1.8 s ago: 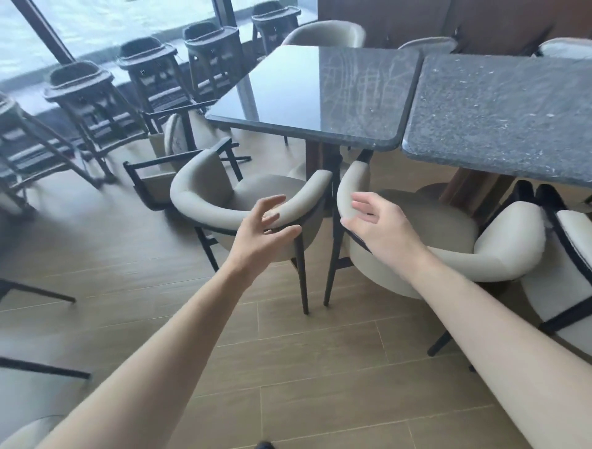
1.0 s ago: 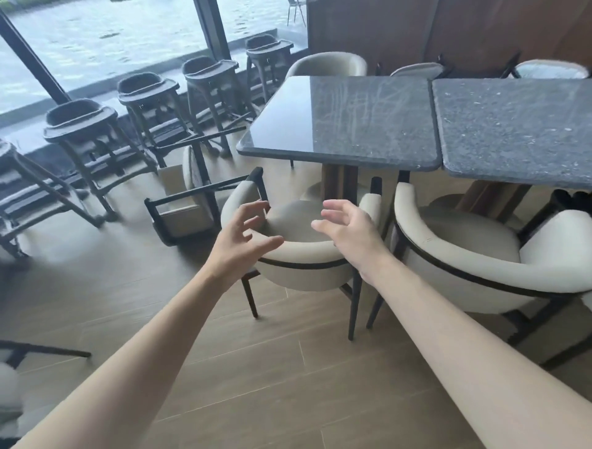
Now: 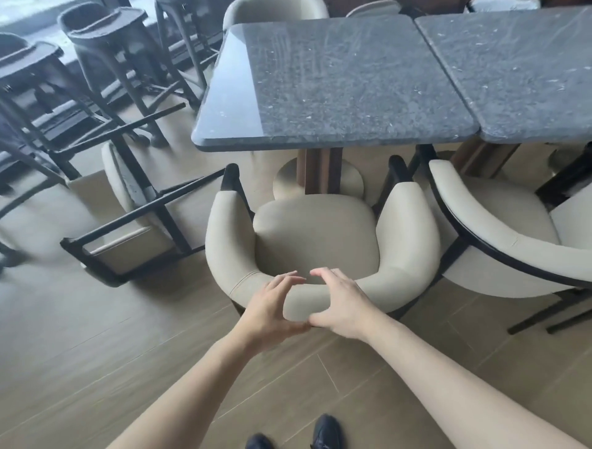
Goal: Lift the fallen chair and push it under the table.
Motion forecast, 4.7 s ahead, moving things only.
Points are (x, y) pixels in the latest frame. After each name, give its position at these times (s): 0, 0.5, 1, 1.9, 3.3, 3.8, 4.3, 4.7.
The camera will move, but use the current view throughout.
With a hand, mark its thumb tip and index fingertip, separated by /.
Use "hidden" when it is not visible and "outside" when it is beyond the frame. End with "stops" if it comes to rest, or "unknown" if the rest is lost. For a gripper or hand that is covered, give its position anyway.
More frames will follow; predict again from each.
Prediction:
cream armchair with black legs: (319, 245) (314, 253) (312, 251) (314, 222) (349, 212) stops
left hand: (307, 325)/(306, 279) (280, 326)/(297, 271) (283, 316)/(301, 270) (271, 270)/(295, 234) outside/(4, 95) outside unknown
right hand: (314, 317)/(310, 273) (366, 324)/(345, 275) (369, 316)/(358, 285) (355, 277)/(348, 247) (140, 126)/(125, 97) outside outside outside

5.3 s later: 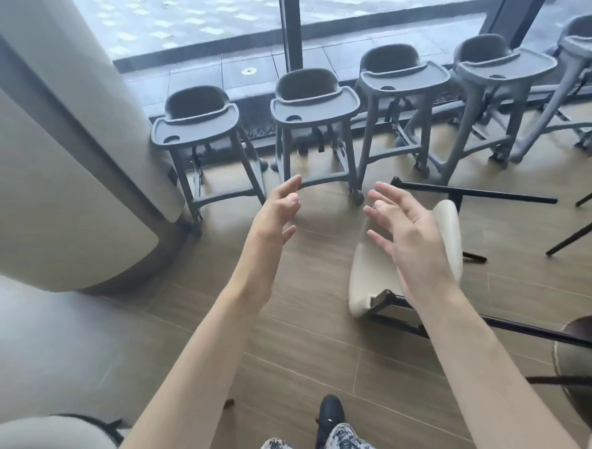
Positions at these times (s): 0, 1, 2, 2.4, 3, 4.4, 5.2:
left hand: (295, 198)/(308, 173) (220, 99)/(235, 89) (305, 33)/(320, 33) (329, 17)/(343, 17) (332, 14)/(347, 18) (396, 117)/(409, 125) (377, 205)/(381, 211)
right hand: (380, 203)/(374, 184) (272, 120)/(274, 110) (338, 61)/(342, 52) (348, 43)/(353, 36) (348, 34)/(358, 31) (399, 144)/(408, 143) (374, 224)/(378, 227)

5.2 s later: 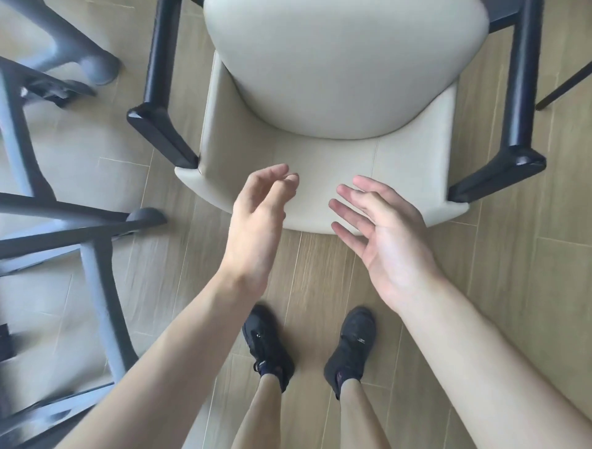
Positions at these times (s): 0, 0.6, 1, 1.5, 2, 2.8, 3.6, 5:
cream armchair with black legs: (333, 116) (333, 116) (333, 116) (329, 129) (332, 127) (326, 159) (332, 81) outside
left hand: (293, 177)/(293, 165) (295, 220)/(295, 222) (288, 210)/(277, 220) (279, 210)/(274, 206) (276, 208)/(279, 206) (251, 257)/(256, 258) (233, 208)/(233, 234) (330, 47)/outside
right hand: (352, 192)/(352, 178) (329, 220)/(329, 225) (338, 222)/(340, 227) (342, 217)/(348, 215) (345, 214)/(350, 216) (360, 263)/(363, 271) (441, 198)/(496, 257) (421, 39)/outside

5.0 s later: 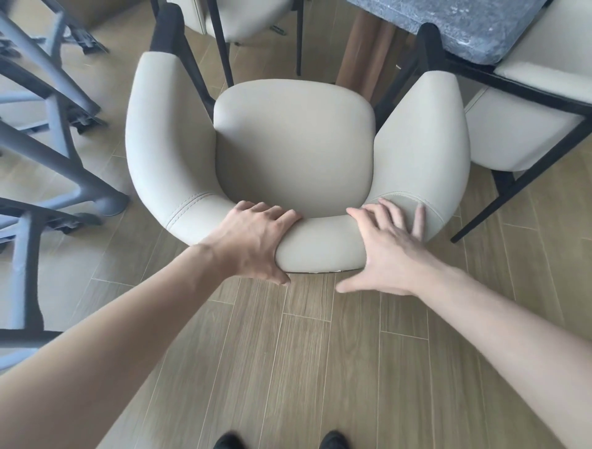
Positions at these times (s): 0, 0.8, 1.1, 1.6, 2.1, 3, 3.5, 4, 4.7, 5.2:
cream armchair with black legs: (296, 176) (307, 170) (309, 164) (311, 147) (307, 148) (294, 130) (284, 107) (293, 95) (299, 99) (312, 103)
left hand: (290, 285)/(299, 218) (253, 256)/(288, 207) (261, 234)/(295, 186) (288, 200)/(297, 151) (264, 198)/(308, 146) (226, 159)/(273, 118) (190, 99)/(240, 75) (203, 79)/(244, 62) (212, 86)/(236, 46) outside
right hand: (336, 284)/(349, 209) (361, 274)/(346, 219) (341, 256)/(348, 198) (333, 211)/(353, 164) (330, 208)/(347, 161) (291, 185)/(315, 148) (249, 134)/(279, 105) (257, 114)/(286, 87) (259, 113)/(289, 72) outside

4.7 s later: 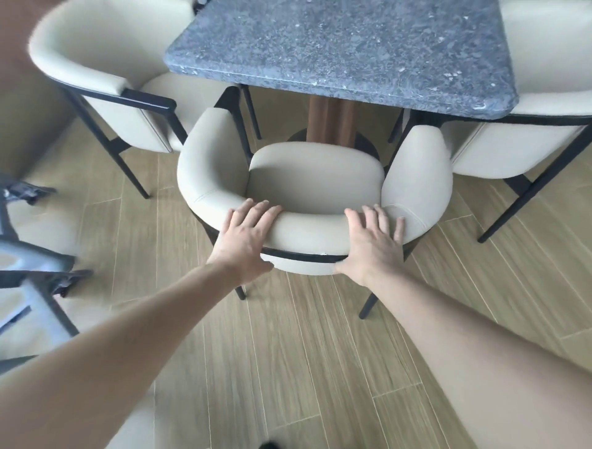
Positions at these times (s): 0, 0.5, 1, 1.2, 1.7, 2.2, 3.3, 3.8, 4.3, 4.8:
cream armchair with black legs: (314, 194) (327, 192) (327, 192) (327, 192) (327, 192) (327, 192) hidden hidden hidden hidden
left hand: (273, 261)/(279, 207) (225, 193)/(207, 147) unknown
right hand: (338, 269)/(347, 212) (307, 202)/(296, 171) unknown

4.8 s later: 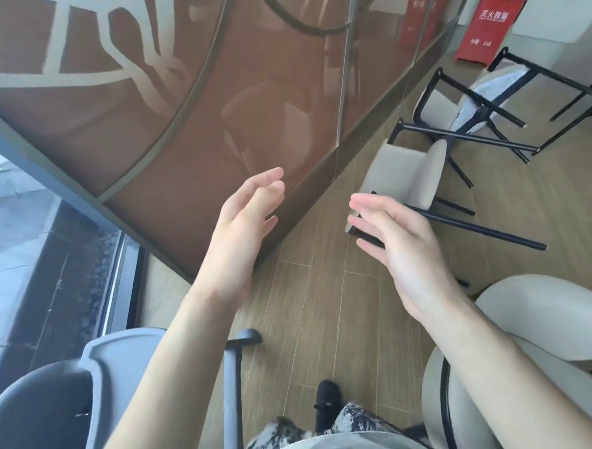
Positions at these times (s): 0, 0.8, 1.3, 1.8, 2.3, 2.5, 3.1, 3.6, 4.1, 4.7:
left hand: (273, 182)/(288, 164) (238, 73)/(254, 70) (283, 61)/(299, 61) (352, 34)/(365, 33) (405, 29)/(416, 28) (418, 25)/(429, 26) (432, 29)/(442, 33) (455, 35)/(462, 40) (490, 42)/(497, 47) (474, 86)/(477, 91)
right hand: (364, 210)/(348, 194) (308, 121)/(297, 111) (329, 107)/(321, 100) (380, 61)/(373, 56) (428, 67)/(421, 61) (433, 66)/(427, 60) (441, 61)/(436, 53) (461, 73)/(457, 70) (494, 93)/(492, 91) (442, 141)/(442, 144)

